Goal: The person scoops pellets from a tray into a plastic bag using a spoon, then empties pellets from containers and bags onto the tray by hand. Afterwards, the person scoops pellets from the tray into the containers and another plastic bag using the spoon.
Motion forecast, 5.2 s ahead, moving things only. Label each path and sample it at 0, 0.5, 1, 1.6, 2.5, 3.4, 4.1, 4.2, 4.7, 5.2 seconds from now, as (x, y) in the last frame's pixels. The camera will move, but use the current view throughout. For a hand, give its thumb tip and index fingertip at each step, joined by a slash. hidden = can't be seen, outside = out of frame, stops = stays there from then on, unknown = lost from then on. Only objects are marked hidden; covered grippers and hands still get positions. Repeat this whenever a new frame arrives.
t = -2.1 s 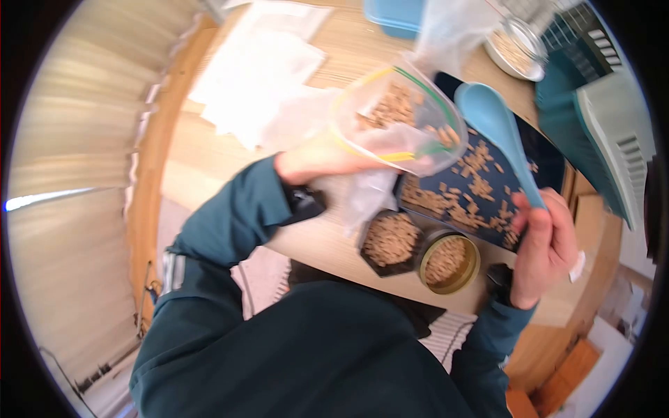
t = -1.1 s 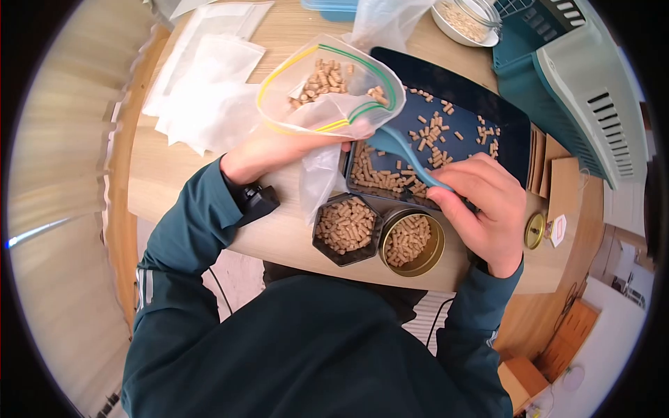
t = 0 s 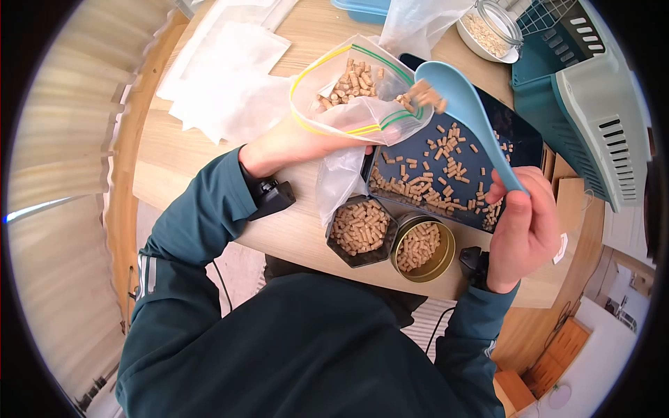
light blue plastic spoon: (474, 115) (494, 176) (488, 194) (419, 177) (463, 120) (486, 159) (457, 136) (449, 140) (429, 171) (487, 111)
right hand: (515, 188)/(514, 172) (523, 173)/(525, 171) (517, 169)/(514, 174) (460, 190)/(459, 190) (510, 183)/(503, 162) (512, 173)/(519, 177) (484, 173)/(486, 163) (475, 176)/(478, 165) (478, 180)/(473, 187) (532, 174)/(518, 166)

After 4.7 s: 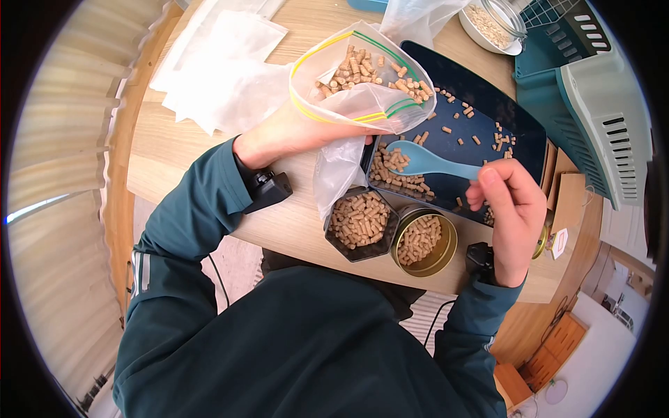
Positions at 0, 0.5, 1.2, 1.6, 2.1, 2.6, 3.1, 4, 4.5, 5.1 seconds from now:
clear zip bag with green and yellow seal: (356, 96) (356, 97) (357, 97) (357, 96) (357, 96) (350, 91) (292, 91) (308, 58) (319, 58) (327, 35)
light blue plastic spoon: (433, 163) (493, 103) (434, 143) (429, 168) (498, 99) (493, 103) (483, 105) (478, 109) (475, 112) (474, 115)
left hand: (392, 131)/(389, 100) (392, 133)/(389, 101) (393, 131)/(392, 97) (392, 132)/(391, 94) (388, 136)/(386, 91) (385, 129)/(381, 112) (289, 154)/(299, 134) (344, 139)/(337, 37) (354, 139)/outside (359, 125)/outside
right hand: (483, 173)/(477, 180) (539, 169)/(524, 160) (460, 177)/(465, 167) (482, 179)/(476, 182) (539, 166)/(527, 152) (532, 175)/(526, 155) (523, 170)/(517, 154) (517, 170)/(514, 154) (514, 171)/(511, 155) (511, 169)/(508, 157)

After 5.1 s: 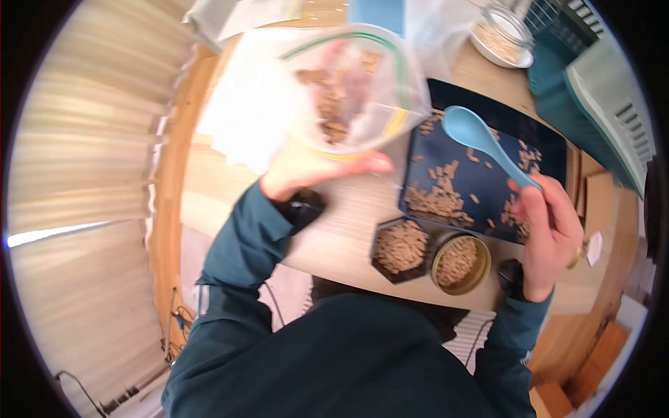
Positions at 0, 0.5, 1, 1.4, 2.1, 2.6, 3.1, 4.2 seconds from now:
clear zip bag with green and yellow seal: (350, 94) (341, 104) (337, 113) (379, 124) (394, 132) (419, 162) (421, 163) (377, 171)
light blue plastic spoon: (489, 144) (486, 145) (481, 148) (466, 162) (489, 203) (492, 201) (537, 136) (462, 205)
left hand: (387, 171)/(334, 51) (362, 145)/(335, 37) (269, 66)/(357, 54) (363, 160)/(389, 81) (386, 149)/(395, 119) (408, 208)/(418, 153) (407, 203)/(417, 152) (385, 189)/(403, 155)
right hand: (527, 191)/(524, 179) (527, 189)/(521, 177) (527, 187)/(520, 178) (491, 196)/(493, 185) (515, 209)/(522, 208) (508, 198)/(506, 202) (579, 196)/(569, 183) (486, 221)/(491, 217)

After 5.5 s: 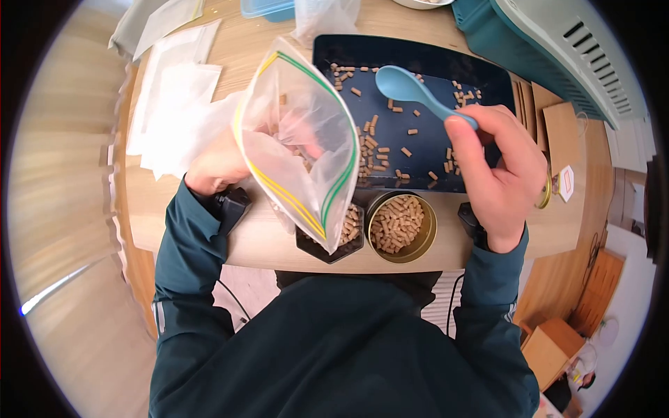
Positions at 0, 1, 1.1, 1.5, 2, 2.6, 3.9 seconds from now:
light blue plastic spoon: (423, 95) (420, 109) (433, 75) (432, 70) (419, 91) (380, 119) (405, 139)
left hand: (293, 152)/(309, 125) (293, 158)/(306, 128) (291, 160)/(305, 133) (298, 158)/(313, 115) (293, 162)/(312, 114) (287, 161)/(306, 125) (298, 166)/(308, 141)
right hand: (457, 124)/(467, 117) (474, 124)/(469, 129) (494, 126)/(486, 123) (465, 131)/(476, 115) (419, 134)/(432, 130) (412, 156)/(416, 141) (440, 136)/(441, 142)

